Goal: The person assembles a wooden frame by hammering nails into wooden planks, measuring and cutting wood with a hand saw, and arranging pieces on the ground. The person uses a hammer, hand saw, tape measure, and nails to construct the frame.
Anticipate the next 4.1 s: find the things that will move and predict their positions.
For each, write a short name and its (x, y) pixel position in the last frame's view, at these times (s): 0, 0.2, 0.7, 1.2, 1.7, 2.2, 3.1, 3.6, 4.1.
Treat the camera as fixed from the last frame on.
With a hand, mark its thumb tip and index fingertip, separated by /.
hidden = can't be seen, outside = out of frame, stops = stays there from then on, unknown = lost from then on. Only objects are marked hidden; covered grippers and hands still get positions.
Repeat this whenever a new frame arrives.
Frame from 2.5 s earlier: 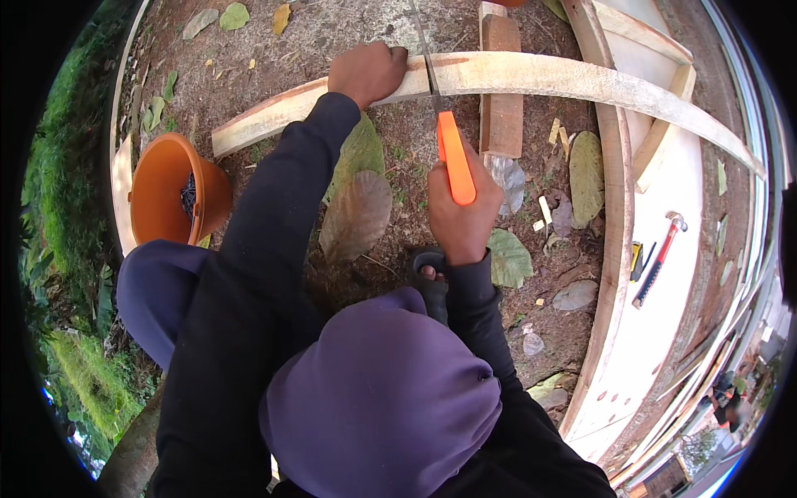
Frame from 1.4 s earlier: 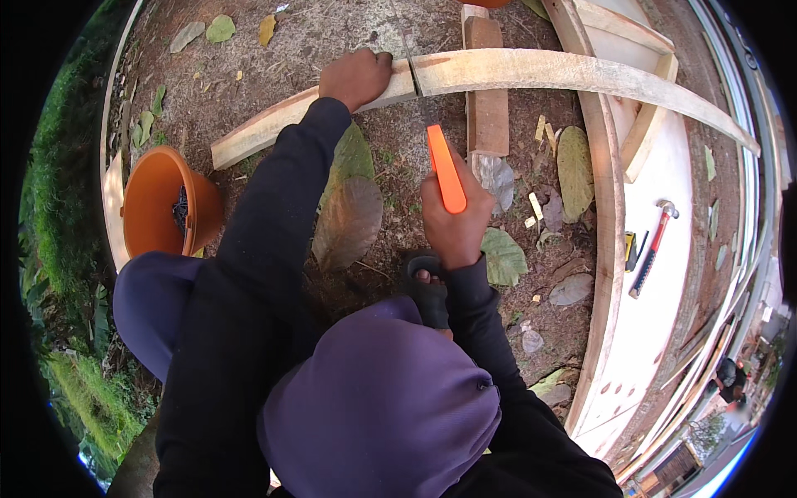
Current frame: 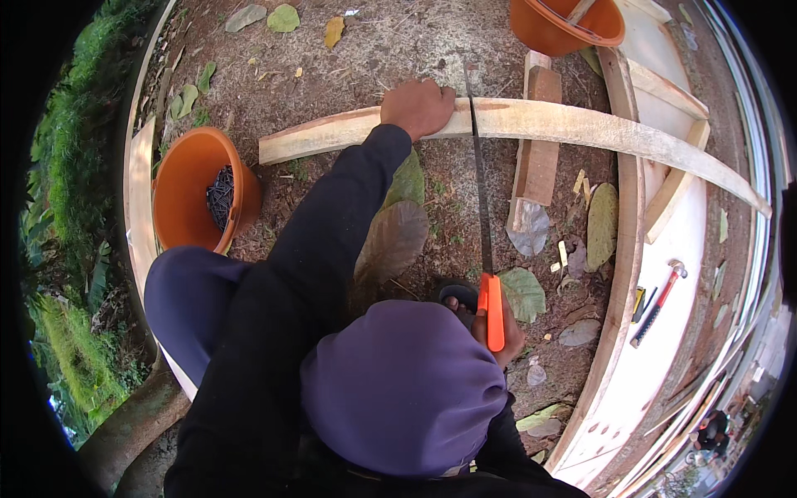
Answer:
hand saw with orange handle: (483, 230) (480, 133) (479, 173) (505, 260) (543, 261) stops
short wooden plank: (352, 127) (351, 123) (351, 124) (349, 127) (387, 84) (417, 58) outside outside outside
long wooden plank: (623, 134) (623, 134) (623, 134) (623, 134) (623, 134) (623, 134) (678, 231) (668, 266) (660, 249)
left hand: (441, 87)/(423, 99) (446, 90)/(428, 99) (443, 88)/(426, 101) (425, 90)/(417, 94) (445, 20)/(442, 27) unknown
right hand: (476, 283)/(494, 251) (473, 212)/(492, 183) (476, 242)/(493, 211) (492, 299)/(512, 273) (504, 340)/(535, 323) (591, 273)/(600, 258) (625, 269)/(605, 241) (597, 307)/(583, 303) (595, 278)/(570, 283)

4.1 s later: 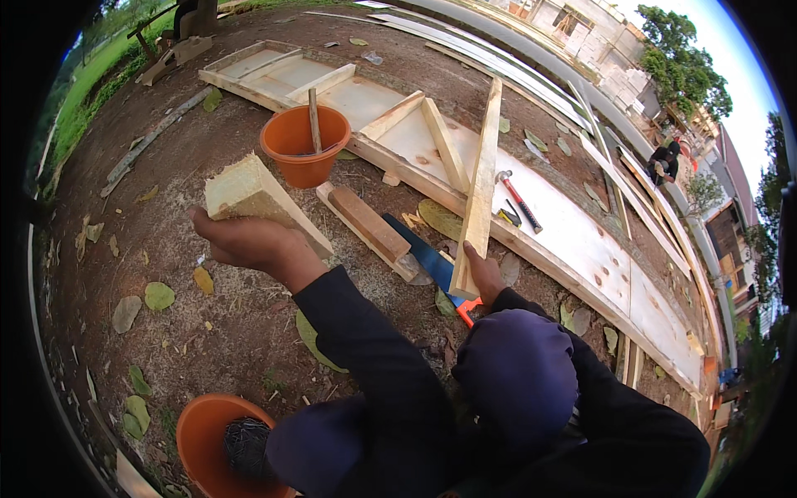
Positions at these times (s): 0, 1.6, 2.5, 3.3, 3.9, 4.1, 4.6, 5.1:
short wooden plank: (268, 205) (511, 143) (487, 167) (483, 179) (477, 180) stops
long wooden plank: (482, 187) (430, 142) stops
claw hammer with red and black handle: (518, 199) (519, 197) hidden (548, 190) stops
left hand: (199, 218)/(216, 195) (547, 190)/(543, 182) (504, 215)/(504, 200) (487, 218)/(465, 201) (478, 212)/(456, 194) (476, 214)/(459, 194) (473, 212)/(456, 193) (470, 209)/(453, 190)
right hand: (473, 241)/(471, 262) (523, 228)/(527, 222) (485, 170)/(486, 179) (491, 163)/(482, 172) (478, 164)/(488, 171) (475, 166)/(484, 171) (474, 162)/(487, 164) (472, 162)/(486, 163)

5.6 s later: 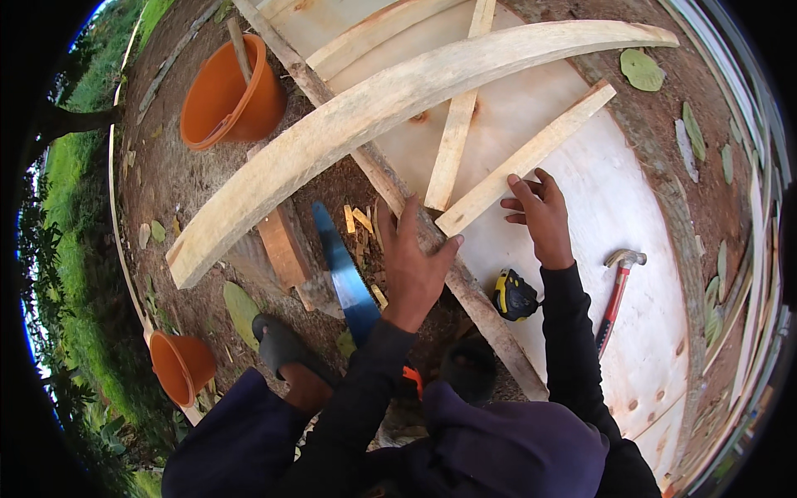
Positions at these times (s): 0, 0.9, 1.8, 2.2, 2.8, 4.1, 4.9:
left hand: (460, 242)/(411, 196) (457, 234)/(415, 192) (452, 222)/(382, 193) (462, 228)/(407, 202) (461, 231)/(402, 212) (462, 223)/(409, 202) (232, 192)/(268, 171)
right hand: (514, 176)/(537, 172) (511, 180)/(515, 175) (505, 163)/(543, 153) (503, 157)/(525, 127) (515, 152)/(521, 151) (524, 169)/(535, 141) (543, 296)/(550, 283)

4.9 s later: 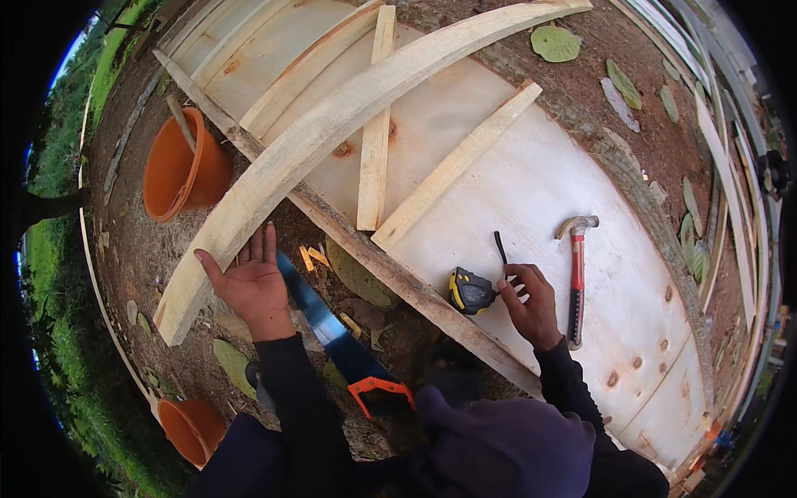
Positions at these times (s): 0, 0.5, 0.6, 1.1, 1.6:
long wooden plank: (339, 118) (310, 85) (319, 91) (443, 76) (443, 76)
left hand: (196, 252)/(225, 228) (167, 201)/(191, 190) (177, 202)/(201, 190) (432, 238)/(421, 221) (475, 308)/(463, 269)
right hand: (502, 286)/(506, 271) (467, 308)/(484, 275) (467, 308)/(485, 274) (493, 335)/(496, 301) (497, 435)/(513, 393)

